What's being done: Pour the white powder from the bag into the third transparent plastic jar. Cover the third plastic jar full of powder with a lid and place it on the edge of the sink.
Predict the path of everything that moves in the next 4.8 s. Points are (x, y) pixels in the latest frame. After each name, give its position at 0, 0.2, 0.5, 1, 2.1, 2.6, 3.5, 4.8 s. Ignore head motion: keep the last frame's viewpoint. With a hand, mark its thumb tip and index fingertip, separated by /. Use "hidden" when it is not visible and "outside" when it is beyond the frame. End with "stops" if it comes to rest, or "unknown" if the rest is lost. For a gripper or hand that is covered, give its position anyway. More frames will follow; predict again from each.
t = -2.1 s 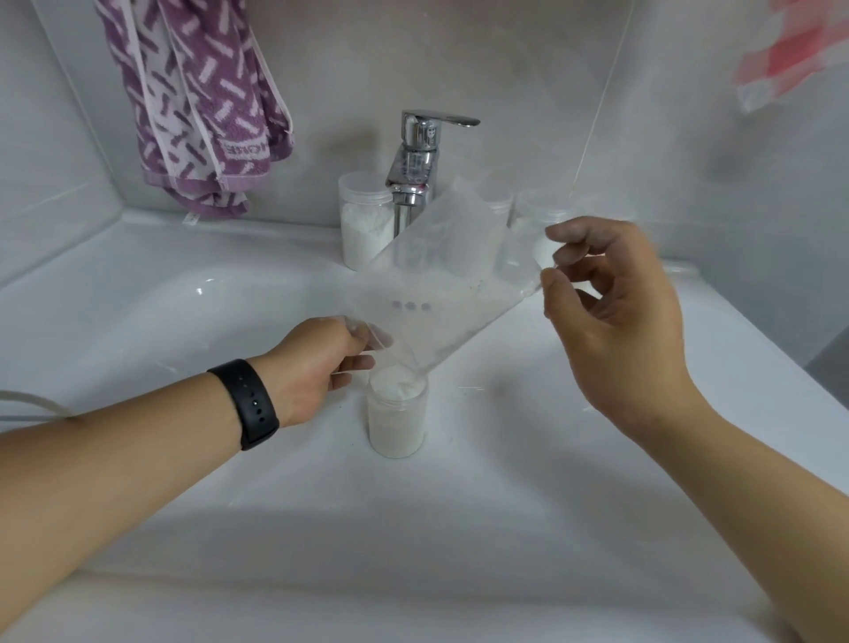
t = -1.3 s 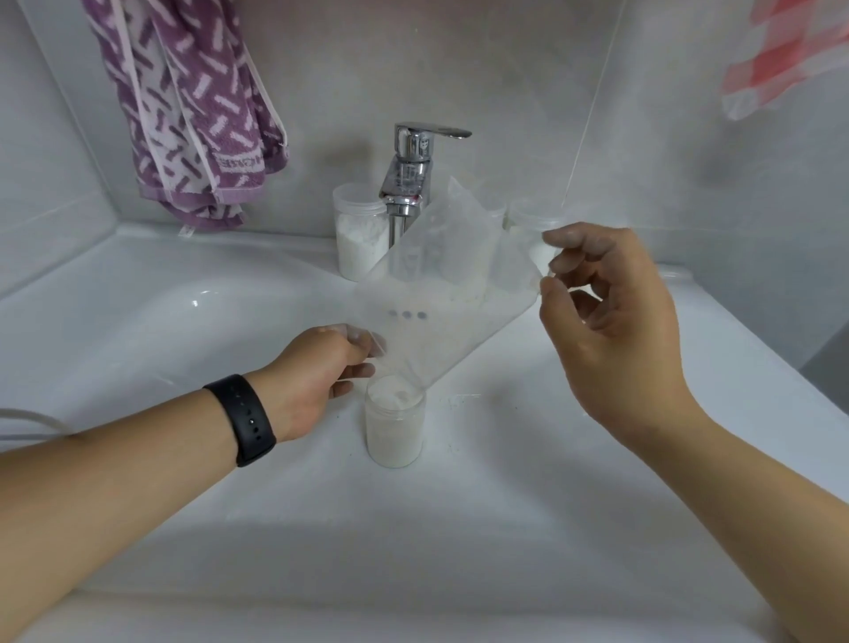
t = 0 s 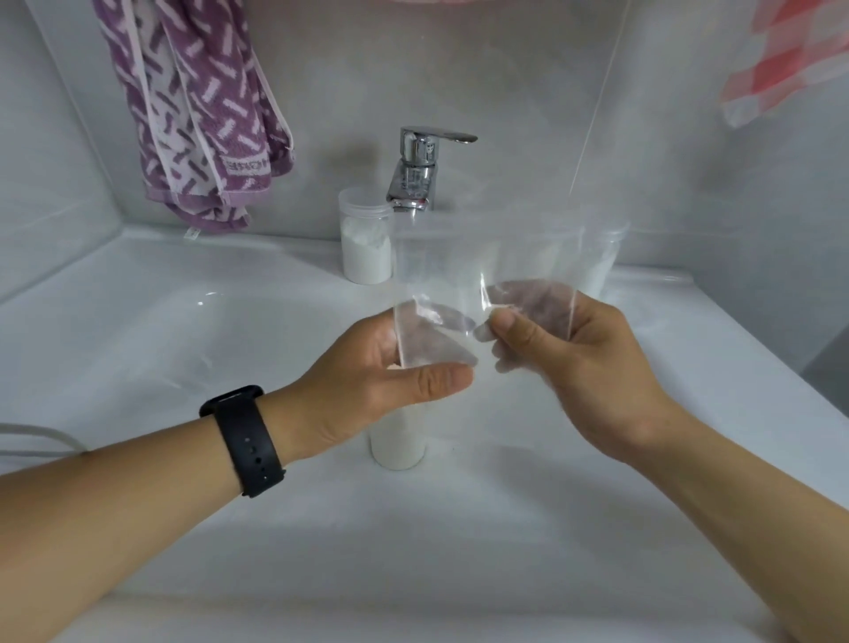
clear plastic zip bag: (487, 316) (469, 332) (489, 317) (463, 360) outside outside outside hidden
left hand: (470, 376)/(467, 330) (450, 351)/(453, 342) (431, 319)/(441, 318) (380, 324)/(404, 331) outside/(839, 631) unknown
right hand: (501, 318)/(491, 301) (473, 364)/(463, 328) (505, 327)/(486, 314) (541, 339)/(510, 342) outside unknown

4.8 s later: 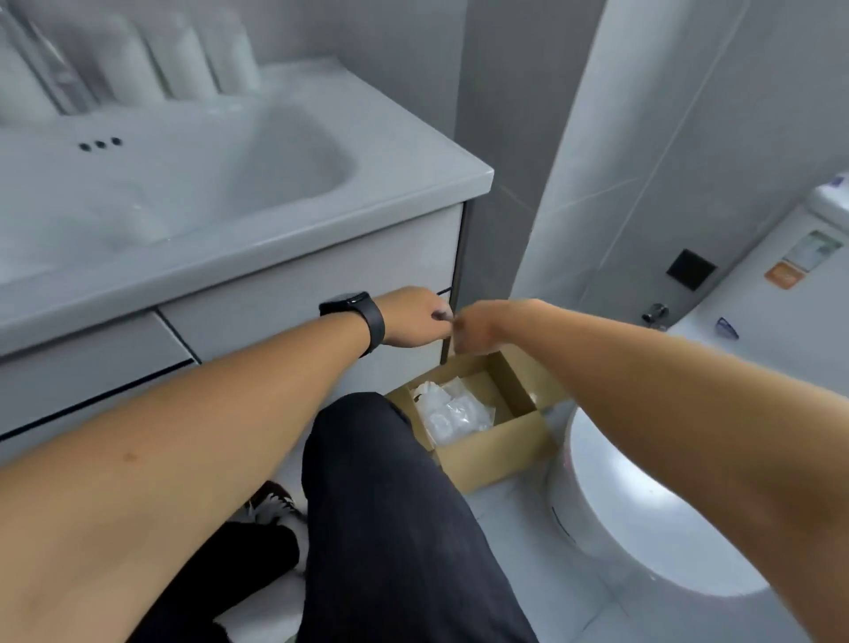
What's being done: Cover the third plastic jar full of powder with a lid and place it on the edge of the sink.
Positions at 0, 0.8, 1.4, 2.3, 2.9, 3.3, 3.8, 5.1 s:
transparent plastic jar of white powder: (142, 223) (142, 223) (142, 223) (143, 224) (136, 203) (164, 180) (142, 150) (156, 108)
clear round plastic lid: (294, 102) (294, 102) (294, 102) hidden hidden (171, 94) (172, 129) (221, 101)
left hand: (451, 324)/(449, 336) (20, 114)/(34, 146) (139, 152)/(136, 145) (154, 233)/(150, 209) (160, 203)/(141, 184) (184, 172)/(170, 151) (178, 153)/(157, 127) (130, 96)/(165, 119)
right hand: (459, 348)/(467, 350) (198, 169)/(230, 172) (203, 169)/(215, 180) (274, 114)/(284, 97) (222, 120)/(256, 88) (111, 84)/(143, 71) (132, 131)/(119, 110) (157, 49)/(174, 90)

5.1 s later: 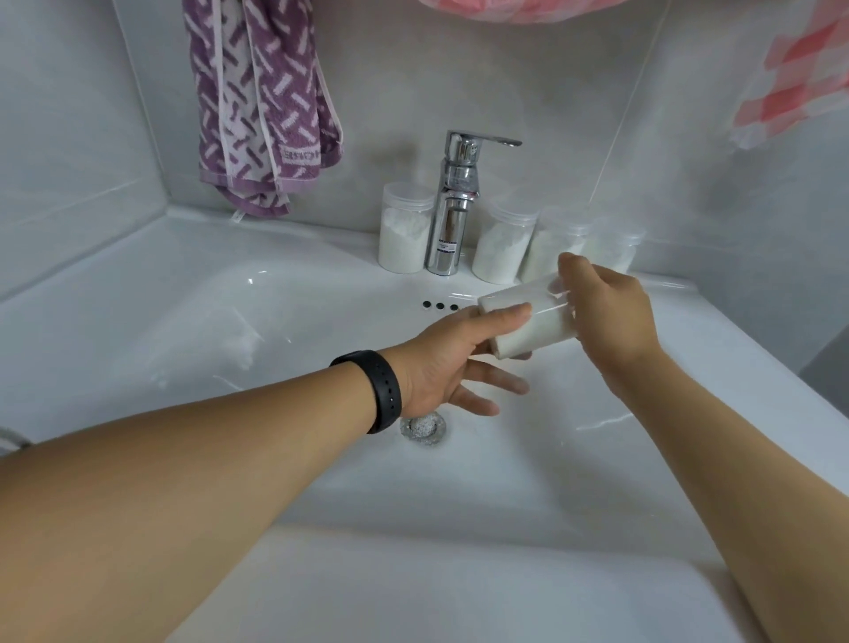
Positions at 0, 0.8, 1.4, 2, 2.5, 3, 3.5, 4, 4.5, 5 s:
transparent plastic jar of white powder: (533, 316) (535, 313) (537, 301) (542, 306) (543, 306) (547, 302) (534, 332) (508, 353) (448, 270) (346, 207)
clear round plastic lid: (574, 302) (570, 284) (579, 291) (581, 298) (580, 285) (590, 293) (557, 288) (523, 305) (457, 225) (349, 171)
left hand: (524, 304)/(529, 322) (502, 280)/(517, 362) (544, 321)/(512, 292) (539, 339)/(515, 279) (519, 281)/(531, 327) (548, 334)/(520, 281) (543, 344)/(524, 345) (536, 359)/(516, 307) (478, 267)/(435, 235) (382, 200)/(322, 184)
right hand: (568, 260)/(551, 294) (567, 247)/(548, 282) (578, 244)/(575, 286) (576, 253)/(571, 295) (582, 247)/(578, 285) (592, 252)/(577, 292) (561, 262)/(537, 290) (497, 293)/(506, 281) (518, 292)/(515, 271) (507, 315)/(501, 286)

